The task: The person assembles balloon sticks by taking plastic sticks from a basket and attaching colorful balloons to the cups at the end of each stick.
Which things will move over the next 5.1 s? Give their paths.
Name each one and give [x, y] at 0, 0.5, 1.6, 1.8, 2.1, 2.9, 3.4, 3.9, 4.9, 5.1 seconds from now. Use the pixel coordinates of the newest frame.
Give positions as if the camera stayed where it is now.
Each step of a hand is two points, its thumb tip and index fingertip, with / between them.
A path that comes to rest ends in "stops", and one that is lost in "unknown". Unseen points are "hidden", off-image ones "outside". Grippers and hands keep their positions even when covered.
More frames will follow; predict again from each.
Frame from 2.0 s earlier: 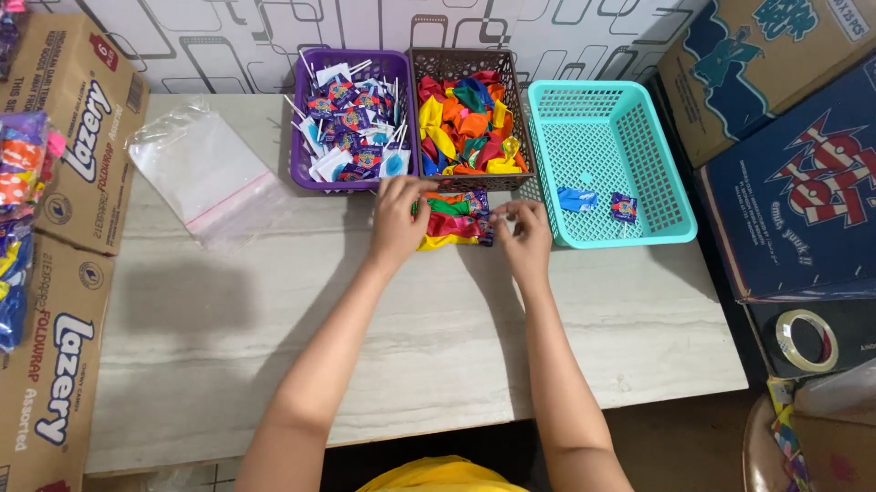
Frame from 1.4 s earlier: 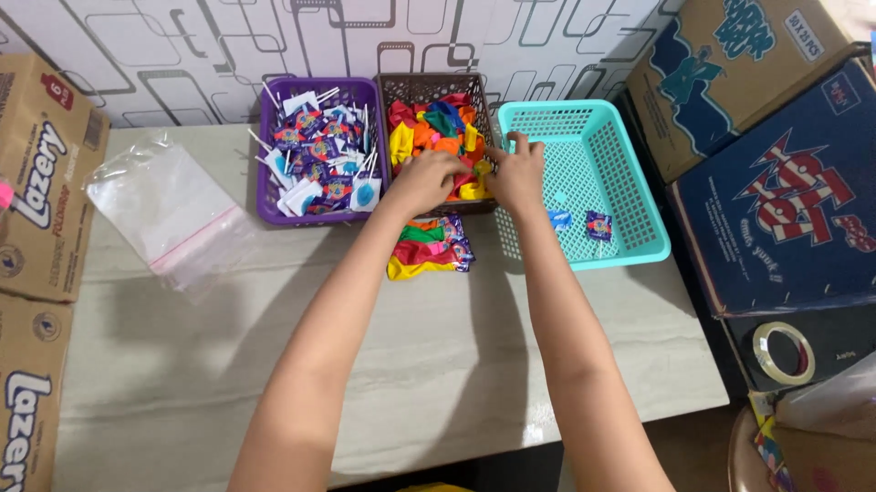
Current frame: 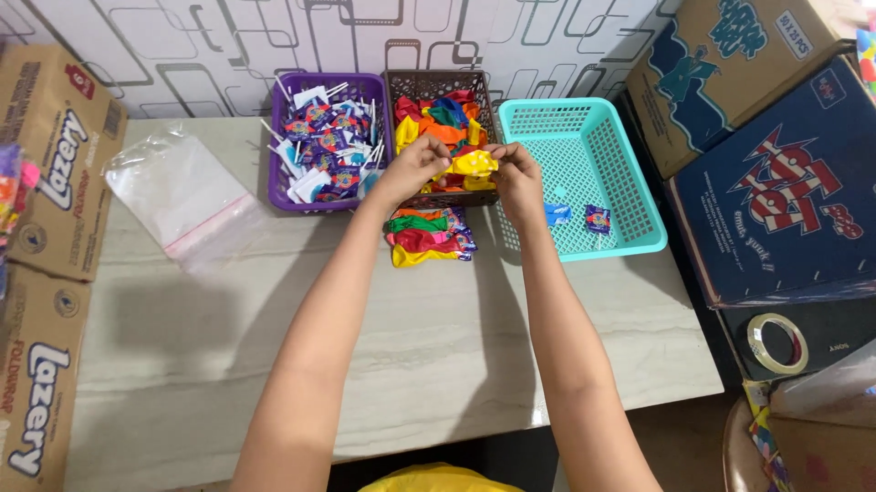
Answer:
yellow polka-dot balloon: [472, 164] [394, 203] [249, 197] [250, 195] [248, 201] [275, 261] [260, 261] stops
purple-wrapped lollipop: hidden hidden hidden hidden [298, 150] [335, 241] [336, 241] [335, 246] [335, 257] [334, 259]
left hand: [449, 163]/[448, 154] [360, 200]/[360, 184] [243, 177]/[234, 160] [245, 174]/[239, 158] [240, 183]/[237, 168] [304, 260]/[303, 242] [317, 252]/[320, 240] [322, 251]/[323, 241] [325, 250]/[322, 252] [322, 250]/[319, 252]
right hand: [496, 164]/[494, 159] [407, 217]/[415, 193] [279, 167]/[286, 149] [290, 165]/[294, 150] [297, 151]/[301, 150] [340, 245]/[343, 236] [344, 247]/[349, 244] [337, 250]/[352, 232] [330, 256]/[334, 249] [332, 257]/[335, 253]

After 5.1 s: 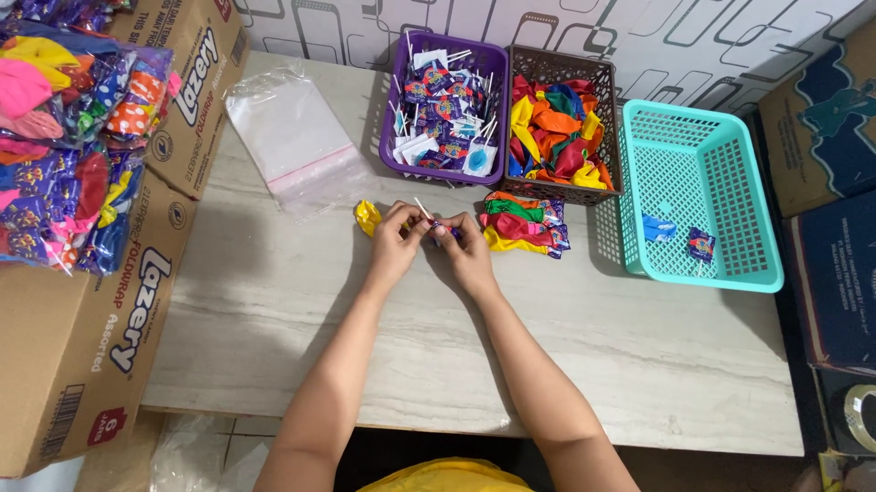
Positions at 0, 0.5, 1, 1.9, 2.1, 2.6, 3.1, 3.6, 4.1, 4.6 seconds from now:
yellow polka-dot balloon: [367, 216] [384, 223] [389, 218] [397, 214] [402, 215] [405, 214] [387, 207] [417, 201] [437, 197] [439, 201]
purple-wrapped lollipop: [438, 230] [454, 228] [453, 228] [454, 232] [453, 233] [454, 239] [454, 238] [450, 237] stops
left hand: [429, 218]/[426, 220] [397, 218]/[395, 207] [389, 225]/[390, 224] [397, 216]/[400, 212] [400, 217]/[411, 212] [412, 218]/[425, 212] [420, 215]/[424, 209] [433, 222]/[440, 219] [435, 223]/[449, 211] [437, 223]/[438, 218]

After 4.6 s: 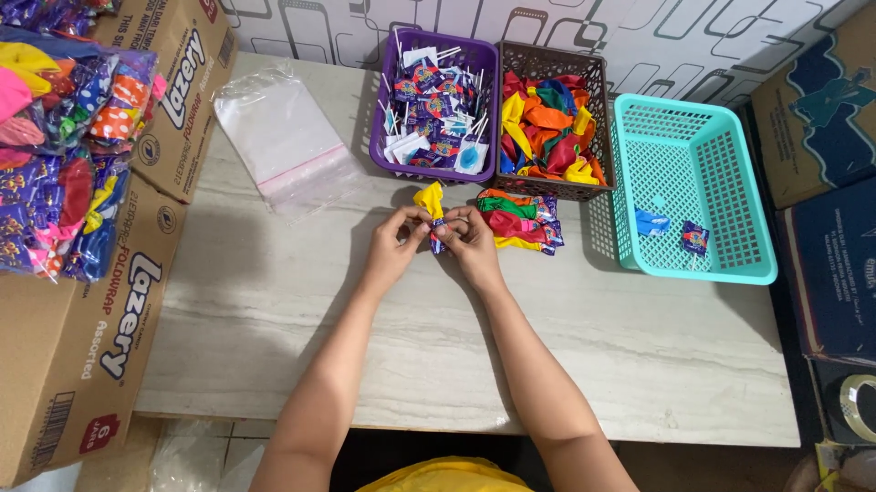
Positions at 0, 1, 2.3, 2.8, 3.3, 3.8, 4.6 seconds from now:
purple-wrapped lollipop: [438, 235] [437, 231] [430, 234] stops
left hand: [428, 222]/[429, 217] [438, 246]/[433, 218] [432, 227]/[422, 203] [425, 221]/[415, 204] [421, 222]/[414, 209] stops

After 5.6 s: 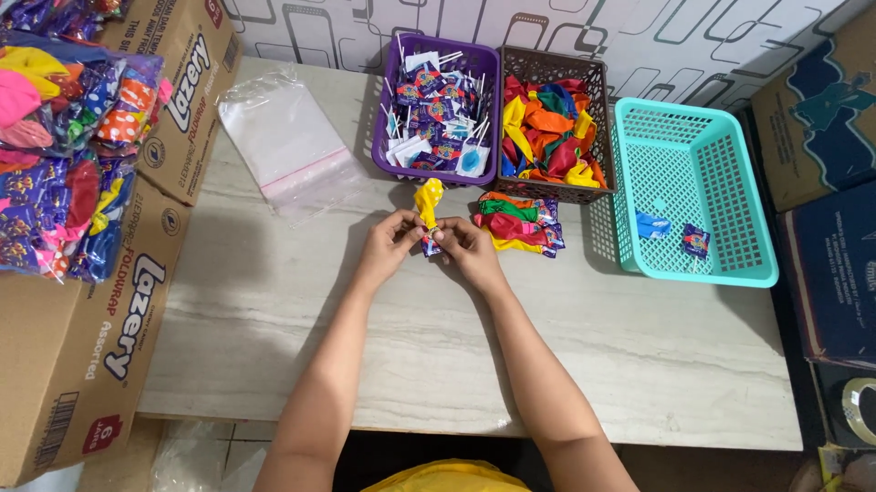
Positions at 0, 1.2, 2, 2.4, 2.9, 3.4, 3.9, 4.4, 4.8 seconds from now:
yellow polka-dot balloon: [430, 200] [434, 196] [443, 202] [443, 196] [449, 198] [413, 234] [405, 225] [405, 227] [445, 213]
purple-wrapped lollipop: [431, 242] [435, 235] [432, 235] [426, 229] [431, 230] [446, 249] [449, 231] [448, 226] [496, 214]
left hand: [426, 226]/[423, 223] [429, 227]/[420, 213] [429, 232]/[427, 219] [423, 223]/[420, 212] [425, 226]/[421, 217] [396, 206]/[398, 184] [400, 216]/[400, 209] [380, 205]/[387, 215] [419, 210]/[411, 201]
right hand: [434, 233]/[433, 226] [443, 223]/[446, 215] [444, 221]/[439, 218] [447, 227]/[441, 224] [436, 225]/[441, 224] [436, 252]/[432, 243] [438, 234]/[436, 222] [439, 234]/[445, 208] [491, 217]/[491, 208]

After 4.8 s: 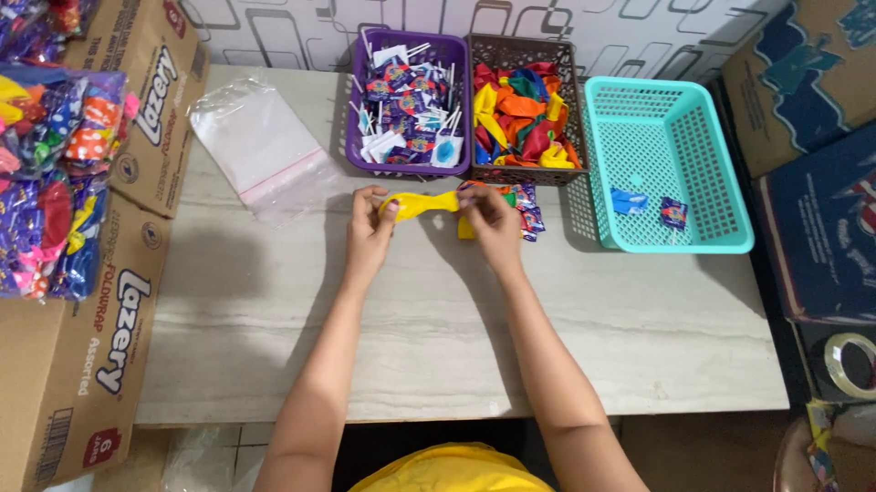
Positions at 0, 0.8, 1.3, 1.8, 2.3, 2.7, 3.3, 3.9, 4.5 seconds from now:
yellow polka-dot balloon: [419, 204] [495, 202] [487, 201] stops
purple-wrapped lollipop: [469, 201] [528, 209] stops
dark green balloon: [523, 138] [523, 138] [523, 138] [523, 132] [523, 124] [495, 114] [323, 120] [325, 132] [337, 134]
left hand: [393, 203]/[384, 195] [475, 216]/[487, 204] [481, 170]/[503, 170] [531, 139]/[530, 126] [527, 108]/[523, 108] [478, 82]/[478, 69] [315, 91]/[302, 87] [334, 132]/[330, 121] [340, 137]/[340, 130]
right hand: [464, 204]/[462, 195] [536, 216]/[532, 205] [580, 179]/[576, 170] [550, 127]/[535, 111] [539, 131]/[538, 124] [522, 130]/[525, 124] [433, 153]/[433, 144] [388, 118]/[388, 112] [395, 110]/[401, 108]

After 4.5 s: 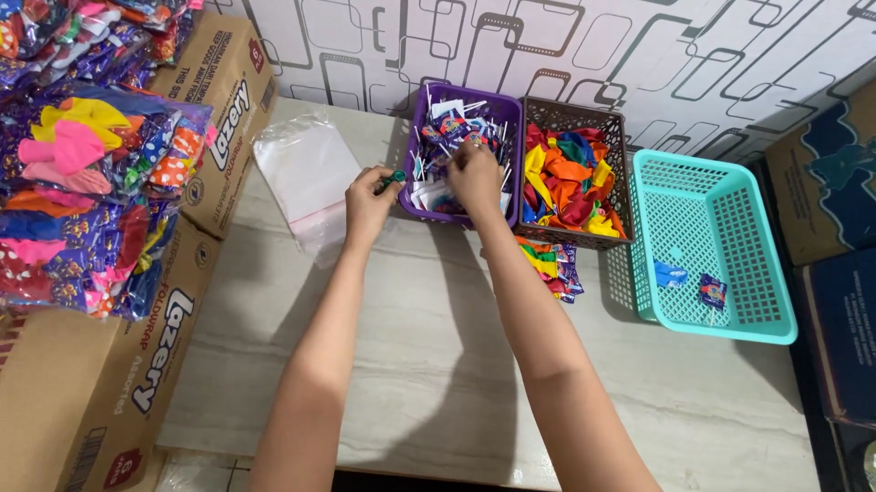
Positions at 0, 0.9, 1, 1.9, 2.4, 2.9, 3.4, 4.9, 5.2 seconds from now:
dark green balloon: [391, 179] [402, 251] [415, 258] [440, 268] [436, 275] [430, 269] [436, 273] [397, 245] [400, 238]
purple-wrapped lollipop: [463, 156] [436, 282] [433, 282] [459, 266] [464, 264] [451, 261] [458, 266] [458, 279] [459, 279]
left hand: [397, 185]/[398, 178] [405, 254]/[407, 252] [416, 260]/[420, 258] [439, 267]/[448, 256] [449, 272]/[453, 260] [442, 260]/[440, 259] [451, 270]/[447, 264] [416, 257]/[423, 252] [416, 262]/[421, 253]
right hand: [451, 164]/[456, 163] [462, 259]/[460, 258] [459, 261]/[456, 261] [460, 267]/[465, 259] [460, 266]/[478, 253] [456, 270]/[458, 255] [459, 268]/[459, 259] [445, 280]/[453, 279] [445, 279]/[452, 280]

